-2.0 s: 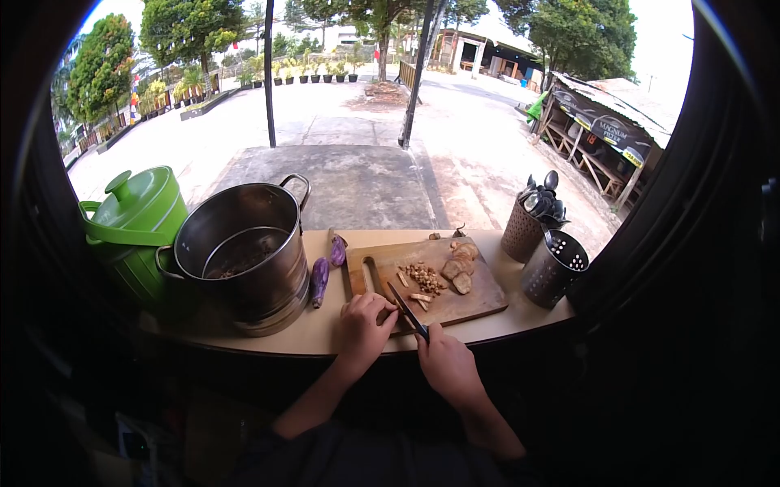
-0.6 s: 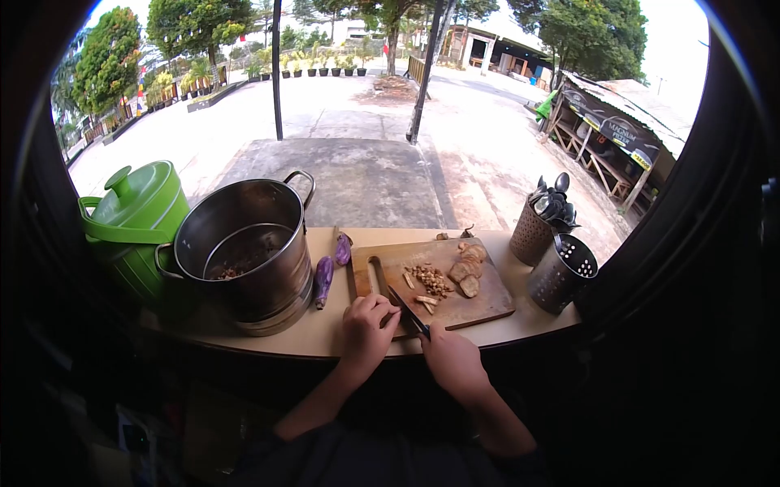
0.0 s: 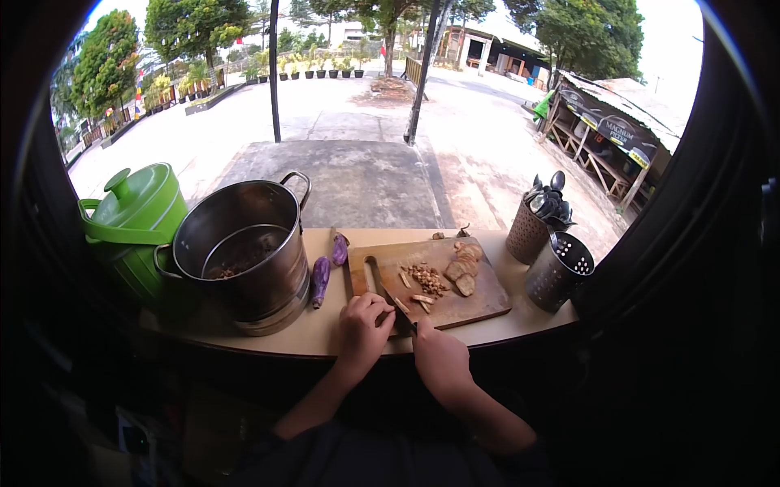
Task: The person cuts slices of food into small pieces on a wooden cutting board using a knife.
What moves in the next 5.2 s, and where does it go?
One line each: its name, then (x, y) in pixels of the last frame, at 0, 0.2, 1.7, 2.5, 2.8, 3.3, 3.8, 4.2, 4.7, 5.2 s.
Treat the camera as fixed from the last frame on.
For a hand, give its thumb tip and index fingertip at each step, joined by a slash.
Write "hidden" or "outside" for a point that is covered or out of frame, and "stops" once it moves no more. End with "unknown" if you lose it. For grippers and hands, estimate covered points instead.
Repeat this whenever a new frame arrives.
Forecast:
black-handled kitchen knife: (405, 317) (407, 317) (465, 315) (519, 274) (518, 273) (517, 273) (517, 271) (449, 300) (415, 313) (412, 310)
left hand: (392, 313)/(388, 311) (392, 313)/(388, 311) (398, 311)/(404, 304) (392, 315)/(387, 305) (395, 320)/(391, 311) (415, 322)/(407, 304) (402, 311)/(394, 308) stops
right hand: (414, 337)/(426, 338) (415, 338)/(427, 339) (465, 329)/(478, 331) (504, 292)/(504, 302) (504, 291)/(504, 301) (503, 291)/(504, 301) (503, 292)/(503, 300) (452, 322)/(458, 331) (421, 335)/(434, 343) (418, 330)/(429, 337)

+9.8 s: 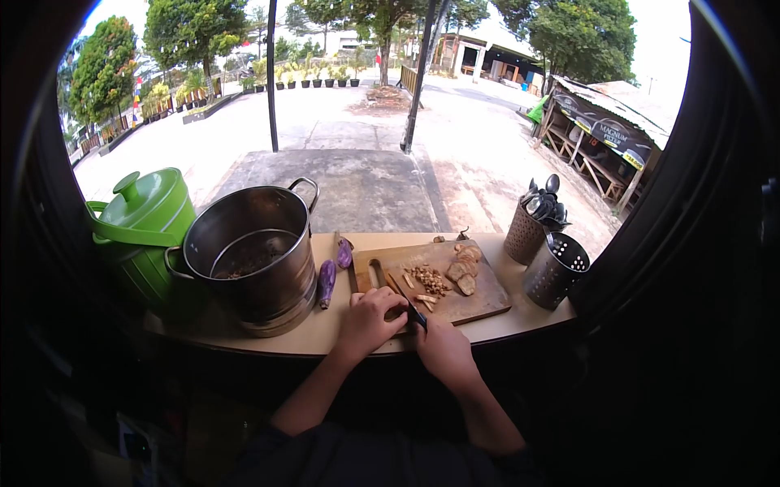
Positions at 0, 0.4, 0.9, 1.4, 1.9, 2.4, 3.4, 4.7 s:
black-handled kitchen knife: (409, 306) (416, 304) (419, 314) (413, 316) (413, 309) (410, 311) (408, 308) (466, 306)
left hand: (406, 317)/(404, 308) (406, 315)/(403, 308) (400, 312)/(397, 303) (399, 316)/(393, 309) (399, 315)/(394, 308) (400, 317)/(396, 308) (401, 316)/(396, 309) (403, 301)/(400, 281)
right hand: (417, 325)/(428, 331) (422, 322)/(434, 330) (423, 331)/(438, 339) (417, 334)/(430, 342) (415, 325)/(428, 334) (417, 326)/(431, 334) (413, 326)/(425, 334) (467, 316)/(480, 316)

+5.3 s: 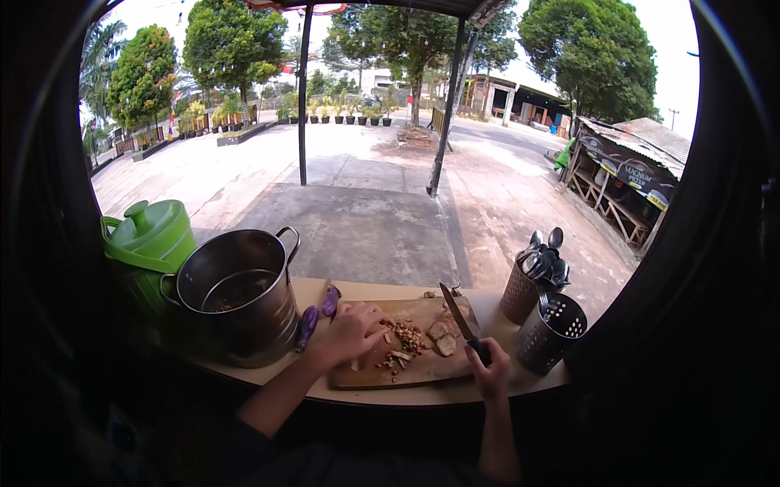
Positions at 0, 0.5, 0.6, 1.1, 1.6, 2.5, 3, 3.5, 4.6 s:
black-handled kitchen knife: (464, 326) (464, 328) (465, 326) (418, 383) (426, 356) (404, 361) (405, 366) stops
thin strip of light brown food: (388, 336) (384, 336) (383, 335) (379, 322) (384, 347) (382, 357) stops
left hand: (386, 336)/(388, 326) (379, 337)/(379, 328) (378, 338)/(377, 330) (374, 327)/(374, 318) (380, 353)/(377, 347) (379, 363)/(377, 361) stops
right hand: (465, 347)/(473, 351) (466, 348)/(473, 351) (466, 347)/(473, 346) (437, 394)/(437, 377) (440, 374)/(440, 355) (416, 379)/(410, 359) (421, 386)/(417, 367) (420, 386)/(416, 369) (411, 385)/(408, 366)

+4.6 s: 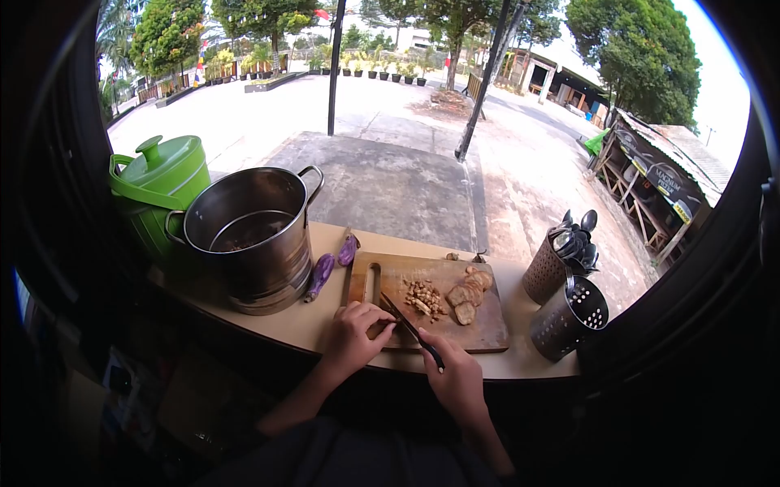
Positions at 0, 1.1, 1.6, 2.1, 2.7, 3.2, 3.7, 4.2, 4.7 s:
right hand: (423, 353)/(424, 331) (422, 349)/(422, 327) (420, 348)/(421, 325) (417, 349)/(417, 324) (413, 352)/(413, 328) (411, 352)/(411, 329) stops

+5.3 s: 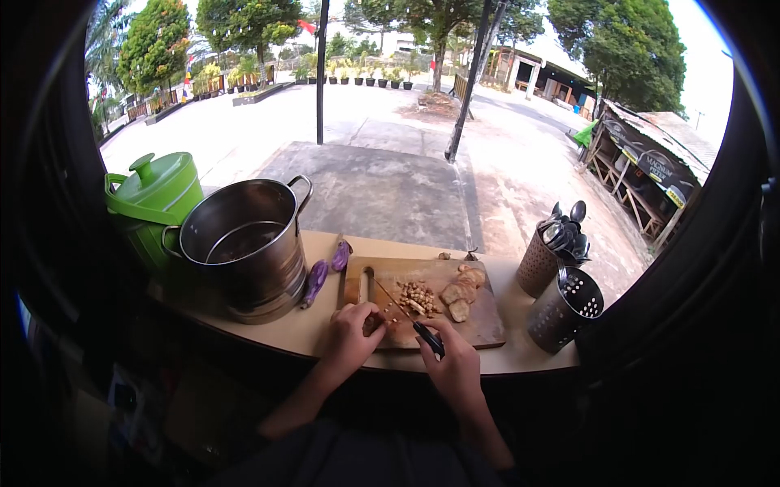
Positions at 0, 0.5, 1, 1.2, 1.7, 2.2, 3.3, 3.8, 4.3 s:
black-handled kitchen knife: (412, 321) (421, 330) (439, 333) (436, 333) (478, 312) (488, 305) (483, 307) (420, 336) (442, 315)
short strip of light brown food: (414, 306) (414, 306) (414, 306) (414, 306) (414, 306) (413, 305) (412, 289) (395, 269) (397, 310)
left hand: (384, 326)/(378, 319) (400, 319)/(406, 315) (409, 318)/(408, 308) (405, 322)/(408, 315) (396, 304)/(397, 299) (406, 303)/(408, 294) (414, 294)/(413, 282) (392, 272)/(389, 262) (395, 313)/(395, 302)
right hand: (420, 342)/(425, 322) (431, 346)/(435, 331) (452, 348)/(456, 331) (446, 348)/(450, 332) (486, 334)/(494, 321) (498, 326)/(501, 317) (491, 329)/(498, 318) (437, 350)/(439, 334) (451, 334)/(460, 322)

